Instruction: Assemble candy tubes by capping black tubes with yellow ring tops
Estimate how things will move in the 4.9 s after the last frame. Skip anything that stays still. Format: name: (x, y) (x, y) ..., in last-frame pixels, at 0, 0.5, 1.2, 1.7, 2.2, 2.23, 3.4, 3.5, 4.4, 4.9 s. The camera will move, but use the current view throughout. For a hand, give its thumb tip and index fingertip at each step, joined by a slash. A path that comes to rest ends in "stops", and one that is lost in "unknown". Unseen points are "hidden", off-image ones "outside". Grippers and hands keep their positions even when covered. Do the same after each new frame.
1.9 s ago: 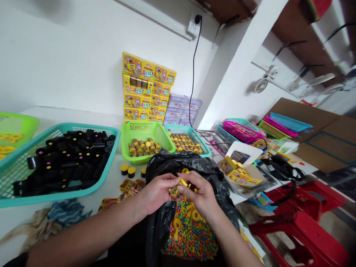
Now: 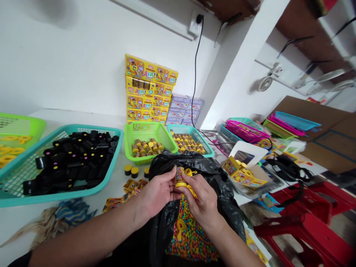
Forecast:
left hand: (178, 170)/(183, 174) (180, 173)/(181, 179) (179, 175)/(181, 179) (180, 176)/(180, 179) (182, 177)/(182, 182) (182, 177)/(182, 181) (179, 169)/(181, 179) (180, 172)/(180, 178) (182, 175)/(175, 179) (186, 177)/(175, 178)
right hand: (184, 187)/(181, 175) (182, 189)/(178, 180) (183, 188)/(180, 180) (184, 187)/(179, 180) (183, 188)/(180, 183) (182, 188)/(179, 183) (184, 184)/(181, 180) (185, 183)/(183, 180) (187, 187)/(181, 183) (185, 191)/(180, 192)

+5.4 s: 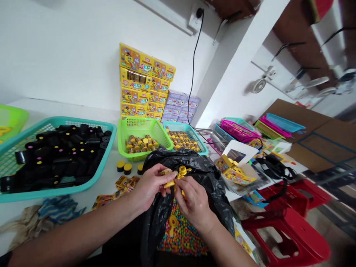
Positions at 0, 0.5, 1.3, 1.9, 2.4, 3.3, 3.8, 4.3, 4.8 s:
labelled candy tube with yellow cap: (168, 179) (169, 180) (166, 177) (147, 136) (153, 138) hidden hidden hidden hidden
black tube with yellow cap: (128, 169) (128, 169) (128, 169) (128, 169) (128, 169) (128, 169) (126, 171) (149, 201) (167, 194)
printed yellow label sleeve: hidden hidden hidden hidden (79, 200) (106, 203) (98, 204) (136, 196) (157, 184)
yellow ring top: (183, 193) (183, 193) (184, 194) hidden hidden hidden hidden (162, 197) (177, 196)
left hand: (178, 173)/(171, 176) (178, 172)/(171, 177) (178, 170)/(170, 174) (136, 124)/(140, 134) (107, 114)/(110, 119) (104, 203)/(101, 202) (106, 200)/(100, 197) (142, 188)/(141, 194) (158, 183)/(156, 187)
right hand: (179, 188)/(172, 183) (178, 190)/(172, 187) (178, 187)/(172, 188) (147, 139)/(151, 130) (151, 136)/(152, 133) (134, 174)/(133, 175) (127, 172)/(125, 168) (142, 207)/(150, 203) (159, 199)/(168, 196)

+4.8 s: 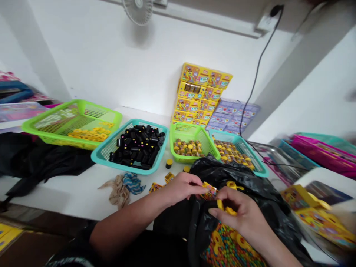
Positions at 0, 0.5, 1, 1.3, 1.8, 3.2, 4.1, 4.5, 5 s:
black tube with yellow cap: (217, 204) (219, 200) (214, 204) (217, 202) (214, 200) (223, 195) (219, 190) stops
printed yellow label sleeve: (208, 191) (203, 201) (201, 201) (205, 202) (204, 207) (219, 191) (214, 182) stops
yellow ring top: (230, 211) hidden hidden hidden hidden (237, 210) (239, 209) (235, 209) (235, 210)
left hand: (209, 189)/(205, 193) (206, 204)/(196, 201) (208, 212)/(204, 205) (211, 212)/(206, 204) (214, 204)/(208, 200) (216, 179)/(218, 184) (212, 182)/(217, 182) (210, 176)/(216, 179) (212, 181)/(215, 183)
right hand: (210, 206)/(218, 207) (220, 208)/(224, 201) (212, 207)/(218, 203) (213, 206)/(220, 202) (217, 207)/(212, 200) (223, 199)/(223, 187) (219, 199)/(224, 183) (219, 199)/(220, 187) (221, 198)/(217, 187)

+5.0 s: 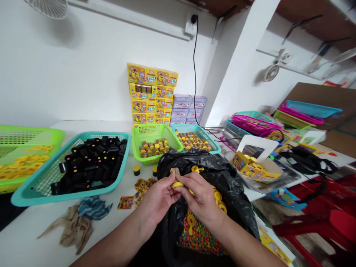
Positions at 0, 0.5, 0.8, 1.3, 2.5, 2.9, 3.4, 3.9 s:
black tube with yellow cap: (176, 179) (176, 178) (177, 181) (176, 177) (166, 170) (159, 136) hidden hidden
printed yellow label sleeve: (175, 174) (174, 172) (175, 174) (174, 172) (166, 170) hidden hidden hidden
left hand: (173, 173)/(176, 174) (174, 171)/(178, 174) (177, 176)/(177, 179) (174, 172)/(178, 174) (156, 164)/(165, 168) (152, 165)/(155, 172) (157, 171)/(158, 179) (131, 192)/(124, 201)
right hand: (180, 186)/(174, 177) (180, 185)/(176, 175) (183, 187)/(176, 181) (182, 184)/(176, 175) (165, 178)/(162, 166) (156, 135)/(159, 133) unknown

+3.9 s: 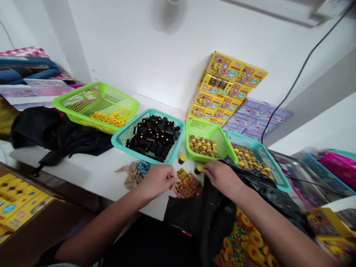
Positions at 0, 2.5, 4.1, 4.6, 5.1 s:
black tube with yellow cap: (199, 170) (248, 240) (257, 229) (272, 242) (291, 260)
right hand: (204, 169)/(204, 172) (238, 254)/(249, 243) (257, 244)/(261, 231) unknown

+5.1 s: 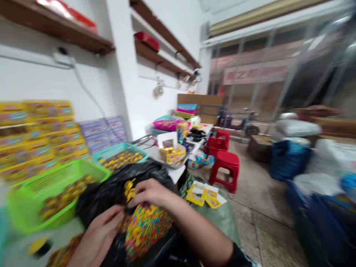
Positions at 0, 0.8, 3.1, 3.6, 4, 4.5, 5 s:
black tube with yellow cap: (130, 205) (133, 200) hidden hidden (126, 212) stops
printed yellow label sleeve: hidden (124, 212) hidden hidden (126, 204) (126, 204) (124, 207)
right hand: (125, 211)/(135, 204) (130, 205)/(138, 200) unknown

